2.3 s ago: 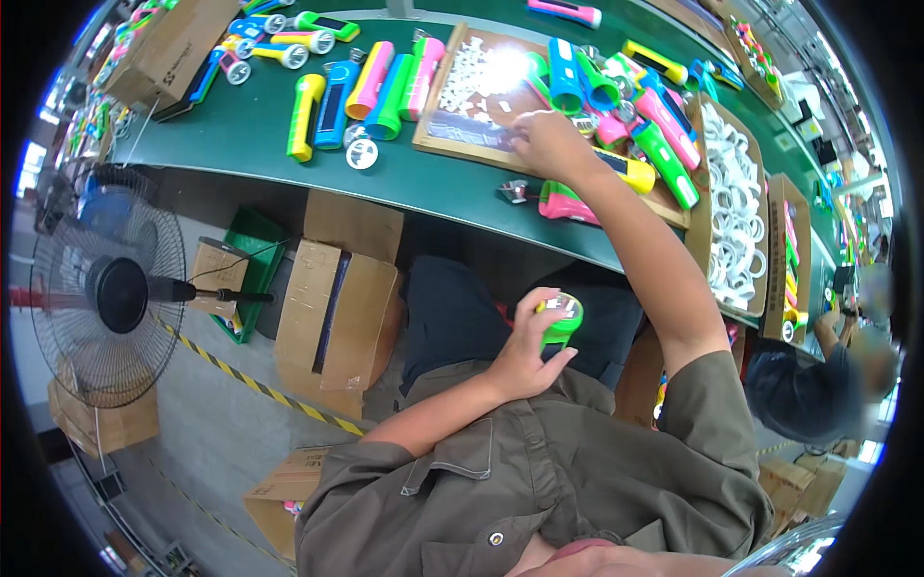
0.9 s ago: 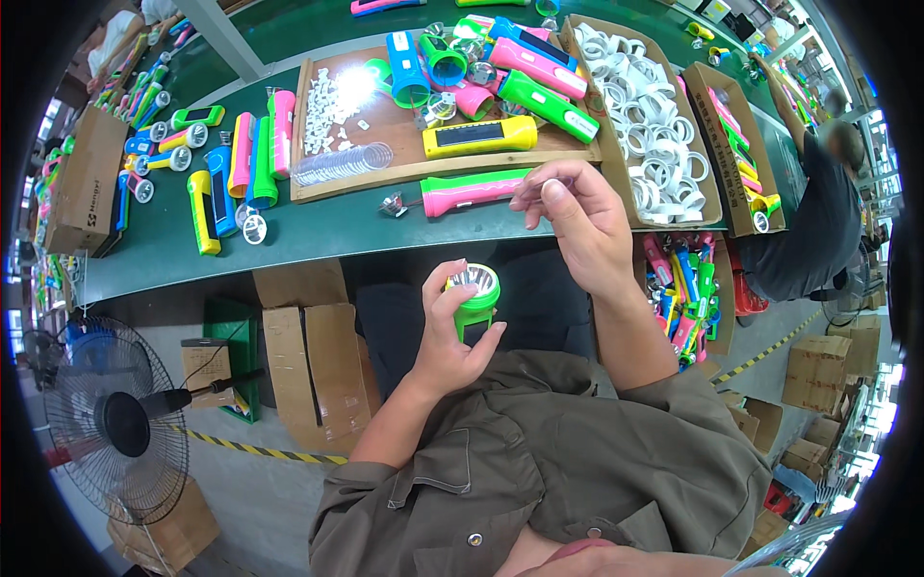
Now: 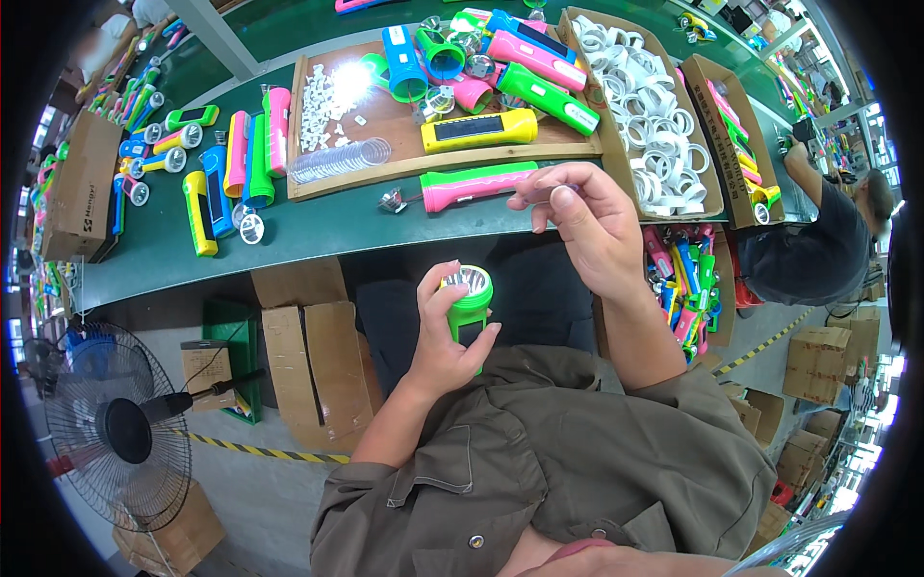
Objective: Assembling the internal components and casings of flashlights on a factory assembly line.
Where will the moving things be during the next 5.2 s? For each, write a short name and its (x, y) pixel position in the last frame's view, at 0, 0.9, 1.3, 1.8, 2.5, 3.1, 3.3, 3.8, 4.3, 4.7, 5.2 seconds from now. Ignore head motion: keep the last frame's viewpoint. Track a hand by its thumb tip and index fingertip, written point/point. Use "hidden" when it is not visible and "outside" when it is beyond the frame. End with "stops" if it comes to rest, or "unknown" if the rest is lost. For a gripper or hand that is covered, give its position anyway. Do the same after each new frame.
green and yellow flashlight: hidden (505, 267) (513, 281) (527, 339) (539, 333) (601, 247) (582, 254) (567, 271) (584, 282) (584, 214) (590, 212)
white plastic ring: hidden hidden hidden hidden hidden (617, 218) (599, 233) (600, 200) (621, 225) hidden hidden
clear plastic lens: (536, 192) (542, 208) (519, 242) (538, 310) (550, 309) hidden hidden hidden hidden hidden hidden
right hand: (558, 191)/(538, 183) (565, 216)/(536, 200) (540, 272)/(524, 246) (539, 331)/(541, 316) (665, 149)/(665, 138) (596, 258)/(612, 180) (575, 265)/(594, 196) (577, 235)/(578, 167) (614, 258)/(592, 183) (575, 144)/(532, 158) (583, 155)/(515, 165)

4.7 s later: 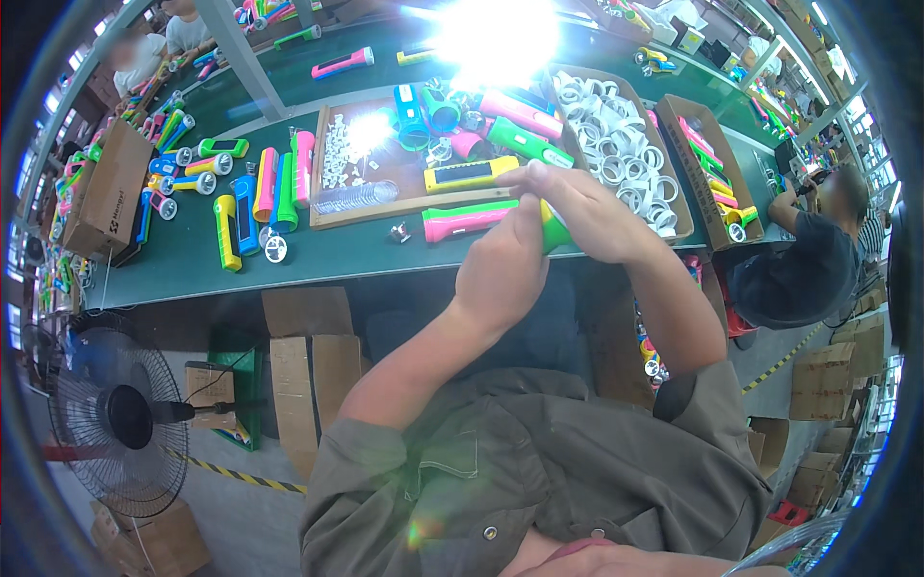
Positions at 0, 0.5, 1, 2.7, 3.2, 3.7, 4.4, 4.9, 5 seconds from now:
green and yellow flashlight: (550, 231) (554, 228) (557, 221) (512, 241) (504, 193) (505, 194) (528, 233) (511, 190) (511, 191)
white plastic ring: hidden hidden hidden hidden (525, 172) (517, 183) (543, 228) (523, 191) (524, 190)
left hand: (543, 258)/(533, 199) (552, 257)/(541, 195) (545, 249)/(549, 205) (539, 249)/(540, 208) (521, 212)/(497, 156) (535, 212)/(515, 161) (546, 291)/(565, 219) (541, 188)/(505, 145) (541, 193)/(504, 146)
right hand: (532, 172)/(507, 189) (537, 177)/(492, 193) (530, 171)/(506, 179) (507, 166)/(479, 152) (518, 189)/(490, 128) (499, 236)/(515, 97) (522, 297)/(494, 215) (473, 233)/(506, 138) (478, 238)/(504, 132)

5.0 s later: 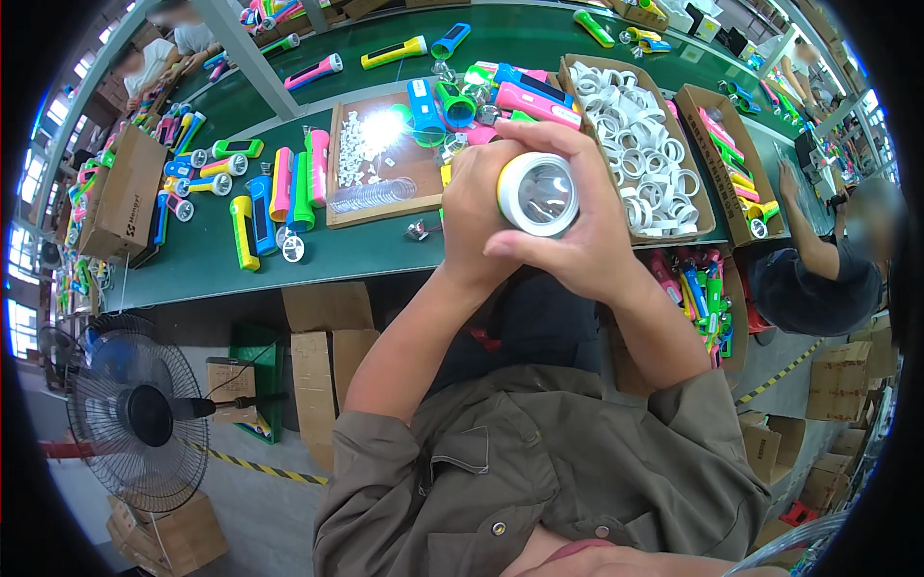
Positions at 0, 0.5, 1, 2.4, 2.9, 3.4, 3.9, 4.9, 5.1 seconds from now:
green and yellow flashlight: (527, 193) (531, 195) (531, 187) (528, 191) (523, 201) (528, 199) (518, 199) (533, 307) (522, 301)
white plastic ring: (540, 193) (534, 191) (531, 181) (532, 189) (529, 199) (533, 196) (522, 196) (598, 303) (567, 293)
left hand: (559, 193)/(519, 146) (566, 206)/(525, 151) (570, 202)/(532, 152) (567, 199)/(530, 147) (560, 220)/(537, 170) (560, 214)/(535, 167) (559, 219)/(525, 161) (549, 347)/(554, 280) (548, 332)/(553, 282)
right hand: (493, 243)/(518, 133) (508, 251)/(525, 134) (499, 240)/(533, 128) (522, 190)/(502, 142) (531, 209)/(483, 168) (518, 190)/(491, 167) (514, 193)/(482, 160) (555, 343)/(539, 312) (518, 310)/(496, 300)

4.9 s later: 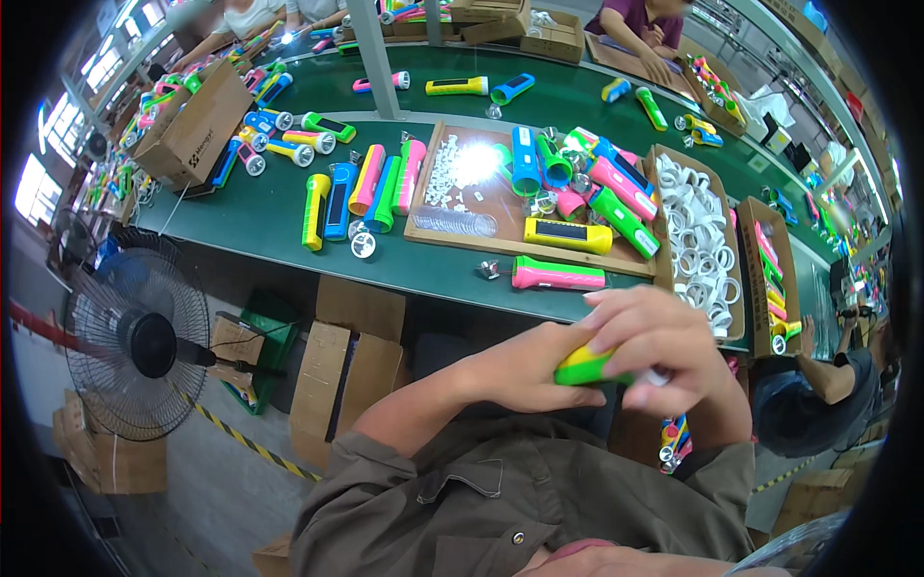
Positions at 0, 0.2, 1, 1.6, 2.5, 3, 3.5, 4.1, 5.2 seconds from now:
green and yellow flashlight: (592, 366) (581, 357) (562, 52) (512, 95) stops
green and blue flashlight: (511, 89) (511, 89) (511, 89) (524, 89) (519, 418) (531, 402) (537, 392) (530, 392) (514, 396)
white plastic ring: (653, 375) (628, 358) (537, 149) (508, 102) stops
silver reflector cup: (494, 113) (494, 113) (494, 113) (494, 113) (566, 353) (566, 340) (551, 373) (538, 391) (526, 382)
left hand: (594, 404)/(613, 348) (594, 391)/(609, 350) (467, 273)/(446, 241) (461, 274)/(450, 257) (546, 415)/(539, 386) (548, 401)/(543, 362) (541, 399)/(535, 356) (535, 404)/(527, 356) (518, 411)/(524, 378)
right hand: (619, 399)/(612, 371) (594, 366)/(578, 353) (563, 46)/(571, 45) (523, 96)/(499, 79) (564, 370)/(566, 331) (564, 340)/(548, 324) (537, 393)/(513, 343) (537, 377)/(558, 333) (509, 231)/(507, 215)

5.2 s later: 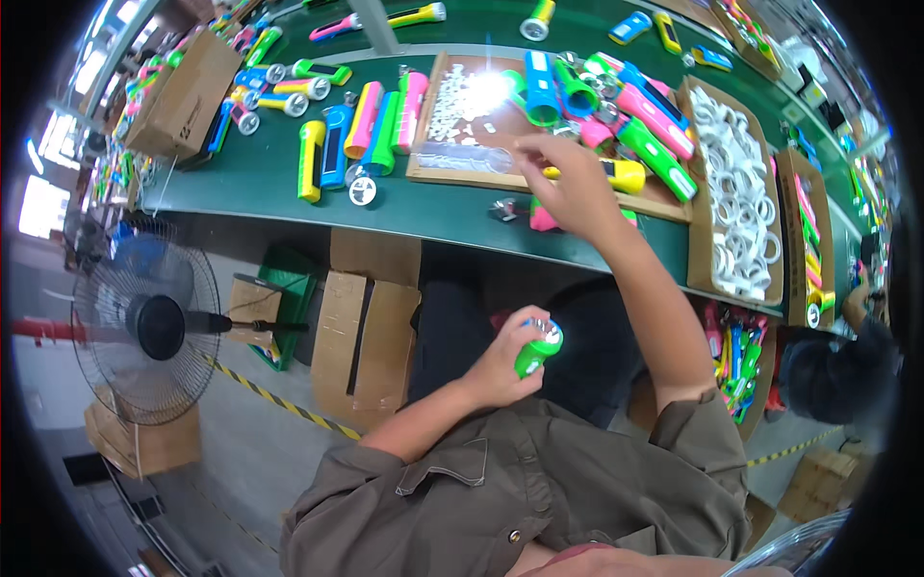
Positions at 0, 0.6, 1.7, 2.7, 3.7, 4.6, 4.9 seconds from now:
green and blue flashlight: (536, 351) (502, 357) (488, 311) (478, 301) (495, 256) (517, 333) (503, 336)
clear plastic lens: hidden hidden (526, 224) (524, 207) (494, 218) (532, 311) (514, 302)
silver reflector cup: (549, 335) (517, 340) (484, 291) (471, 282) (492, 230) (526, 316) (509, 306)
left hand: (539, 369)/(545, 335) (510, 374)/(506, 339) (502, 335)/(488, 285) (493, 327)/(480, 277) (518, 278)/(486, 220) (524, 354)/(527, 312) (516, 349)/(506, 302)
right hand: (526, 168)/(524, 149) (504, 155)/(508, 130) (539, 220)/(528, 218) (535, 217)/(524, 203) (508, 252)/(508, 223) (706, 172)/(711, 161) (750, 179)/(749, 161)

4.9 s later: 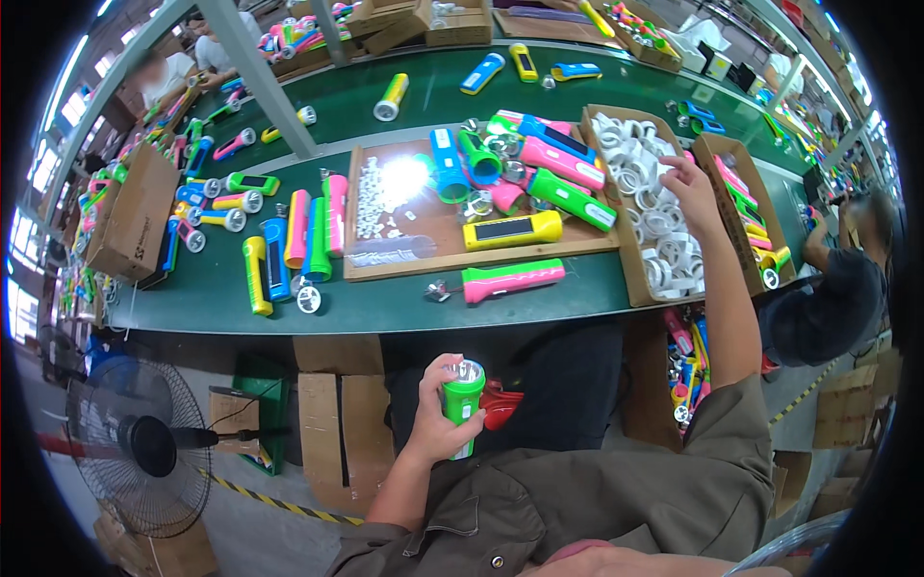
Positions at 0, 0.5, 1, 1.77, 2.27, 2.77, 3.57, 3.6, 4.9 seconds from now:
green and blue flashlight: (462, 405) (532, 332) (540, 327) (552, 339) (556, 306) (539, 270) (537, 237) (538, 235) (509, 273)
white plastic ring: (668, 172) (547, 283) (558, 306) (575, 252) (583, 255) (566, 226) (555, 188) (556, 188) (512, 272)
silver reflector cup: (463, 375) (545, 299) hidden hidden hidden hidden hidden hidden hidden
left hand: (479, 412)/(455, 375) (552, 356)/(533, 302) (569, 334)/(539, 283) (567, 404)/(579, 342) (567, 359)/(559, 299) (551, 319)/(528, 263) (548, 283)/(518, 242) (538, 273)/(505, 235) (532, 262)/(491, 233)
right hand: (662, 180)/(658, 162) (569, 296)/(535, 257) (539, 349)/(523, 280) (565, 301)/(546, 225) (573, 280)/(516, 236) (567, 263)/(493, 162) (548, 212)/(500, 144) (541, 208)/(503, 142) (470, 334)/(476, 243)

